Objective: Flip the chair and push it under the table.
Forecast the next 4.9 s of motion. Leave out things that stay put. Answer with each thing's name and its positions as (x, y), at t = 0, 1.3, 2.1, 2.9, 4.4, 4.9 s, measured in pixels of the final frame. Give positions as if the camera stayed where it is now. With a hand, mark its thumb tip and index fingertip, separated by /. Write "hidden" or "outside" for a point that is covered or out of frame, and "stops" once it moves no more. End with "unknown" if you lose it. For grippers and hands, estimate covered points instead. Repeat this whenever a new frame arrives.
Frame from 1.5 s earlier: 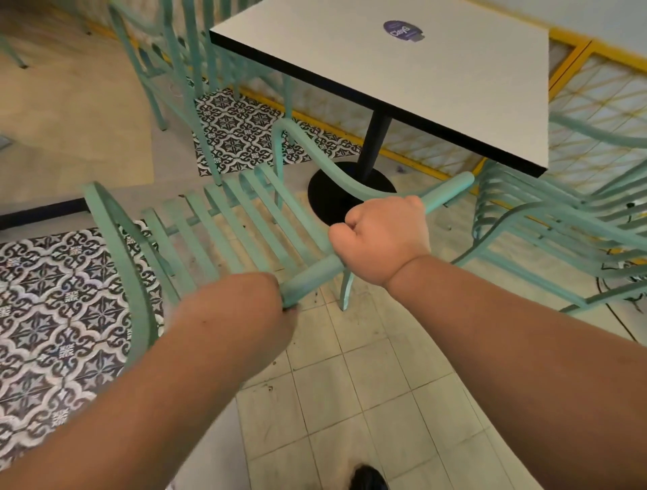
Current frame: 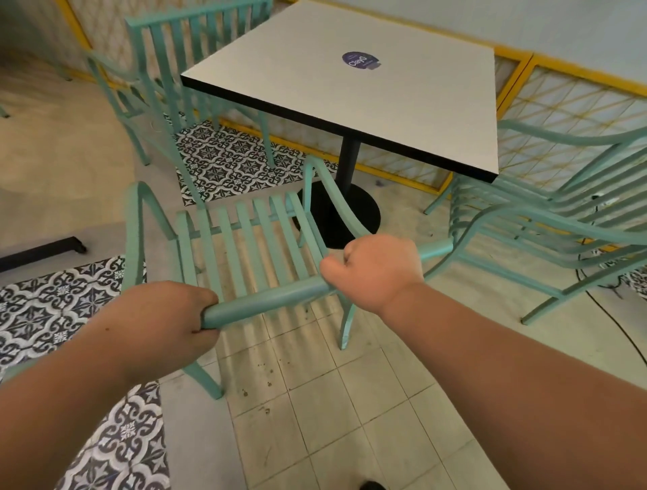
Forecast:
green slatted armchair: (258, 263) (240, 245) (249, 245) (248, 259) (229, 276) (225, 275)
left hand: (219, 317)/(201, 324) (296, 284)/(288, 291) (301, 285)/(286, 291) (251, 305)/(230, 305) (190, 285)/(151, 303) (186, 273)/(174, 252)
right hand: (330, 253)/(357, 275) (316, 254)/(337, 280) (389, 271)/(392, 271) (355, 294)/(361, 309) (304, 265)/(319, 274) (233, 335)/(281, 330)

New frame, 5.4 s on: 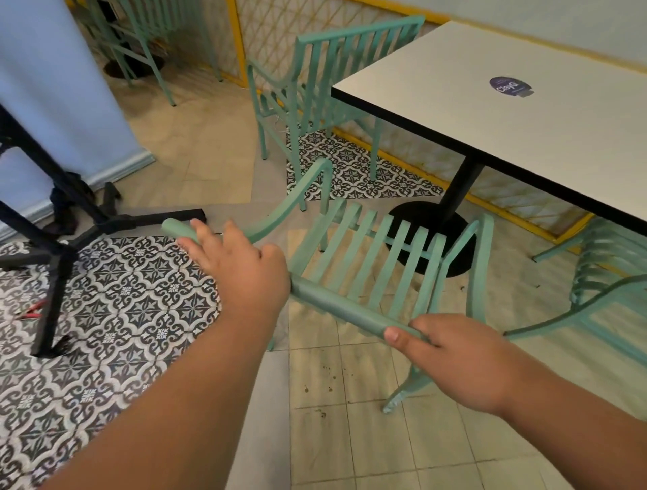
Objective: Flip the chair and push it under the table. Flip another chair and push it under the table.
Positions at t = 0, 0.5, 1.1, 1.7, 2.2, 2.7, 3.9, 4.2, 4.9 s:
green slatted armchair: (356, 278) (352, 280) (342, 277) (347, 297) (349, 293) (351, 283) (358, 314) stops
left hand: (260, 253)/(229, 222) (240, 235)/(221, 207) (223, 211)/(213, 184) (296, 278)/(274, 291) (301, 276)/(281, 294) (268, 283)/(268, 253) (54, 86)/(67, 64) (10, 37)/(32, 16) outside
right hand: (388, 327)/(422, 359) (351, 324)/(380, 359) (295, 306)/(315, 333) (411, 394)/(420, 404) (415, 396)/(408, 410) (420, 373)/(424, 347) (190, 116)/(228, 115) (148, 64)/(192, 76) (225, 1)/(259, 14)

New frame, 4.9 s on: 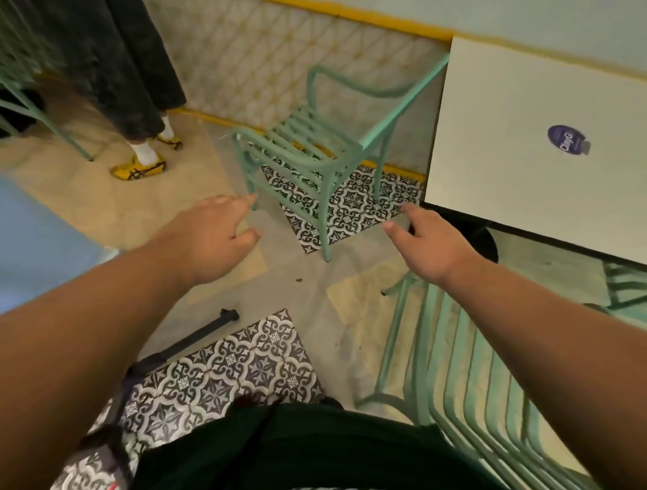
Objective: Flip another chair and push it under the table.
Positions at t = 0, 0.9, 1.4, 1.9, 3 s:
green slatted armchair: (329, 147) (329, 147) (329, 147) (340, 148) (345, 152)
left hand: (257, 226)/(253, 188) (334, 117)/(338, 97) (363, 118)/(355, 110) (360, 157)/(368, 146) (352, 165)/(361, 147)
right hand: (385, 220)/(403, 203) (412, 155)/(426, 155) (395, 145)/(408, 144) (382, 112)/(391, 107) (381, 97)/(388, 110)

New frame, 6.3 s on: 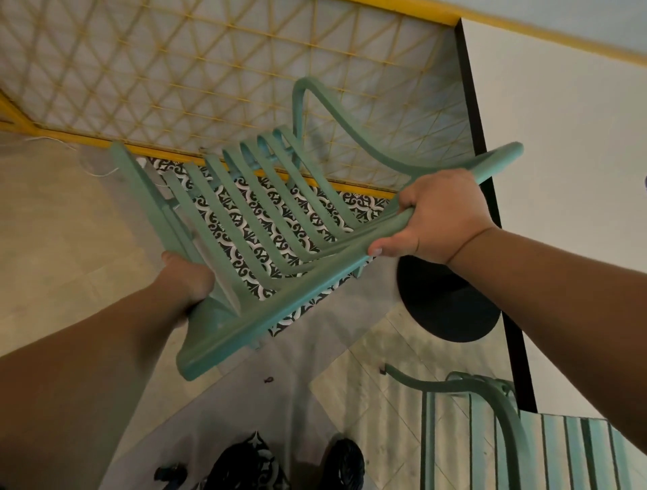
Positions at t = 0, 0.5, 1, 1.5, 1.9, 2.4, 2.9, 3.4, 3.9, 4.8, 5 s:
green slatted armchair: (288, 232) (277, 233) (274, 229) (271, 220) (269, 222) (273, 220) (277, 217) (277, 210) (270, 191) (281, 192) (280, 188)
left hand: (205, 279)/(173, 255) (184, 275)/(156, 246) (205, 243)/(177, 236) (286, 286)/(249, 287) (265, 280)/(251, 283) (260, 275)/(239, 284) (227, 267)/(209, 273) (190, 253)/(175, 255) (313, 277)/(314, 246) (323, 253)/(307, 259) (324, 250)/(305, 254)
right hand: (365, 247)/(411, 228) (323, 267)/(389, 256) (304, 272)/(378, 264) (305, 270)/(378, 262) (363, 267)/(368, 194) (364, 272)/(421, 249) (326, 281)/(392, 268) (291, 275)/(367, 272) (298, 267)/(368, 270) (348, 264)/(372, 274) (340, 259)/(375, 280)

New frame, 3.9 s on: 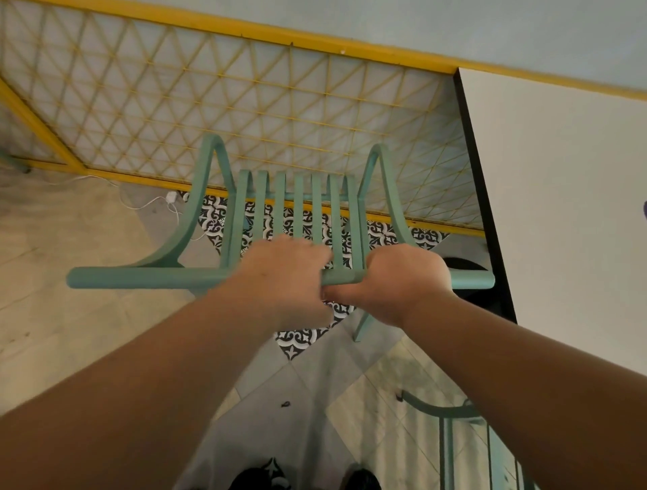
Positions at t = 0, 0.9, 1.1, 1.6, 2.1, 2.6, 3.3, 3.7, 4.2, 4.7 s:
green slatted armchair: (293, 227) (301, 227) (301, 225) (303, 232) (309, 250) (301, 258) (282, 263) (280, 259) (266, 253) (264, 236)
left hand: (329, 300)/(330, 273) (337, 279)/(323, 284) (338, 276)/(322, 280) (329, 286)/(312, 287) (296, 309)/(276, 298) (266, 306)/(244, 286) (178, 222)/(94, 220) (179, 235)/(130, 205) (167, 216)/(134, 195) (146, 191)/(127, 168)
right hand: (317, 290)/(376, 293) (358, 288)/(381, 297) (351, 284)/(383, 302) (340, 295)/(370, 311) (303, 318)/(330, 325) (272, 316)/(321, 348) (285, 296)/(325, 340) (286, 289)/(277, 242) (251, 305)/(230, 253) (216, 278)/(202, 227)

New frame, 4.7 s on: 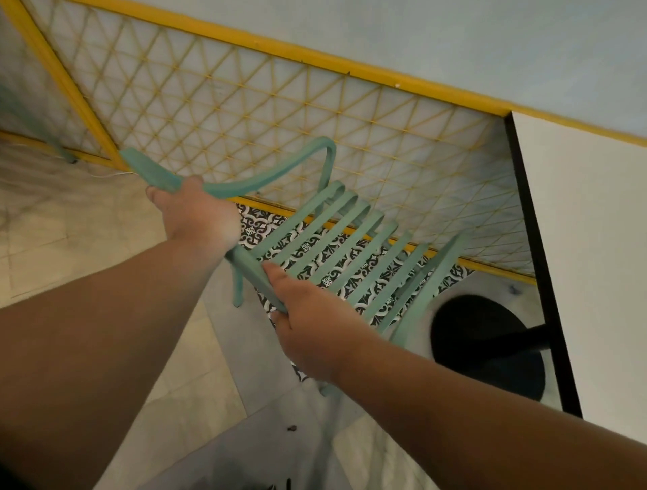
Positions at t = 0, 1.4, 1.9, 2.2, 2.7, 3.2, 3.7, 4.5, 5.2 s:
green slatted armchair: (318, 263) (315, 272) (311, 274) (308, 277) (301, 288) (287, 283) (273, 287) (286, 285) (284, 279)
left hand: (209, 205)/(193, 179) (260, 226)/(238, 246) (256, 220)/(235, 242) (257, 221)/(235, 239) (234, 227)/(211, 237) (202, 220)/(175, 228) (202, 221)/(174, 226) (194, 258)/(161, 213) (186, 238)/(166, 187)
right hand: (273, 303)/(265, 249) (304, 337)/(293, 340) (342, 328)/(362, 342) (355, 324)/(357, 334) (328, 353)/(330, 342) (285, 361)/(291, 344) (311, 353)/(334, 309) (361, 335)/(386, 330) (360, 336)/(387, 341)

